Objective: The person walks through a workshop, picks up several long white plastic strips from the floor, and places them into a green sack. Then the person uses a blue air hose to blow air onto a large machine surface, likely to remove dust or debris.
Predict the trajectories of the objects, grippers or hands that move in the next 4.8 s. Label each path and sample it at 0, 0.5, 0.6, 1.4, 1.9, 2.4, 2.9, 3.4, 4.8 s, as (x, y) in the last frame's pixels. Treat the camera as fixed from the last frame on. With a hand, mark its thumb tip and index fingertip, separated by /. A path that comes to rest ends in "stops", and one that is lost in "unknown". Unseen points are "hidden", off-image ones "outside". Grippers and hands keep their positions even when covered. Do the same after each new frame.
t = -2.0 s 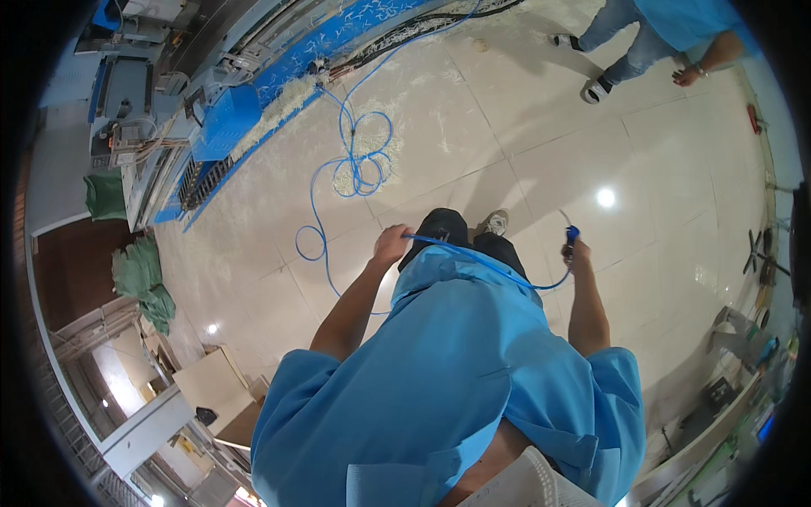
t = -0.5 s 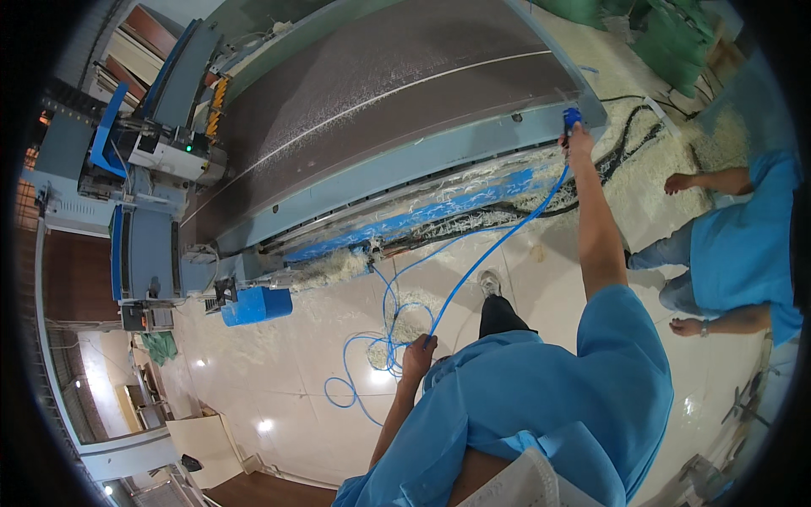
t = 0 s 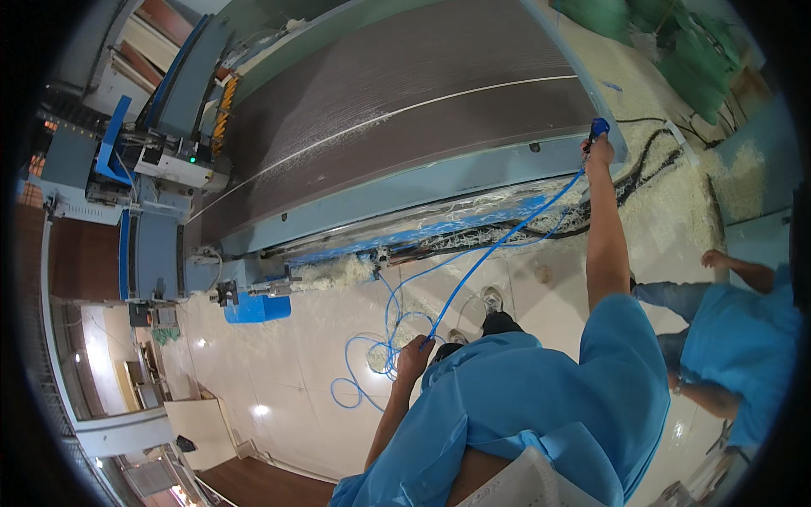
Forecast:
blue air blow gun: (597, 131) (467, 164) (448, 173) (354, 189) (406, 155) (303, 201) (371, 139) (364, 143) (303, 228)
blue air hose: (433, 330) (405, 358) (401, 366) (348, 387) (346, 353) (308, 363) (343, 324) (333, 320) (284, 372)
left hand: (432, 342)/(428, 344) (411, 369)/(411, 374) (408, 376)/(409, 381) (368, 395)/(374, 397) (359, 364)/(361, 363) (334, 370)/(341, 369) (354, 340)/(356, 339) (343, 332)/(345, 333) (303, 384)/(307, 384)
right hand: (604, 131)/(592, 137) (475, 159)/(474, 172) (457, 169)/(457, 181) (354, 188)/(357, 194) (411, 152)/(405, 160) (303, 205)/(308, 205) (370, 149)/(381, 138) (365, 146)/(368, 151) (302, 231)/(305, 231)

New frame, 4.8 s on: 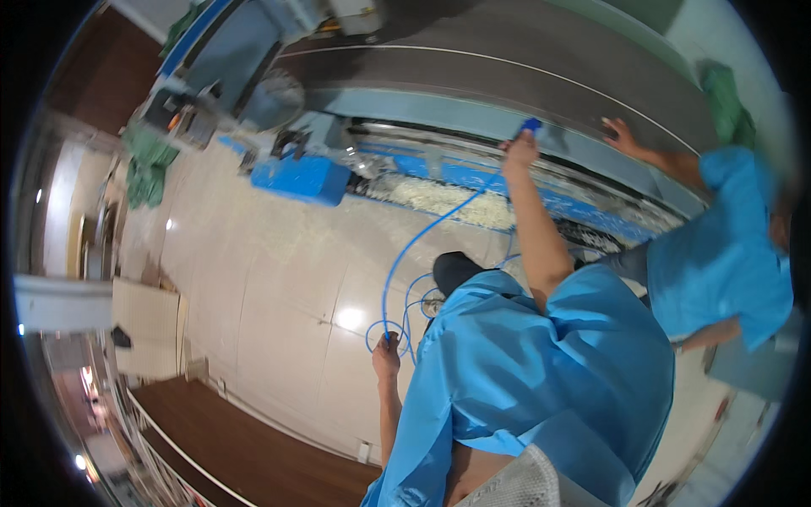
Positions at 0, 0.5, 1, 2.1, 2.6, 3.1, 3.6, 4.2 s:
blue air blow gun: (530, 127) (507, 121) (431, 97) (403, 98) (470, 102) (555, 88) (491, 94) (581, 168)
blue air hose: (384, 312) (372, 307) (344, 292) (351, 298) (368, 277) (414, 240) (420, 267) (434, 274)
left hand: (392, 335)/(394, 336) (381, 326)/(383, 326) (366, 296)/(367, 298) (386, 301)/(387, 304) (398, 288)/(398, 291) (429, 235)/(428, 235) (420, 264)/(419, 266) (450, 299)/(445, 297)
right hand: (530, 129)/(523, 131) (510, 123)/(501, 125) (433, 99)/(430, 106) (405, 101)/(400, 109) (477, 104)/(470, 112) (558, 90)/(548, 88) (496, 91)/(496, 101) (583, 171)/(576, 174)

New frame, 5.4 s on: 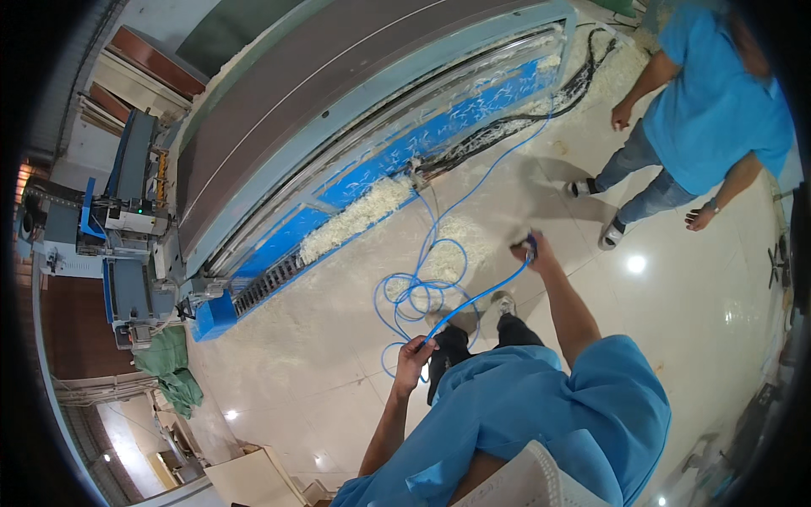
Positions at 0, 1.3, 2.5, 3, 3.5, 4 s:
blue air blow gun: (530, 245) (415, 352) stops
blue air hose: (436, 330) (437, 309) stops
left hand: (433, 340)/(437, 348) (579, 335)/(577, 336) (734, 276)/(728, 277) (709, 298)/(703, 306) (707, 297)/(701, 300) (729, 234)/(726, 235)
right hand: (534, 224)/(520, 232) (651, 381)/(646, 382) (717, 343)/(712, 347) (754, 292)/(752, 294) (745, 289)/(741, 291) (751, 293)/(749, 297)

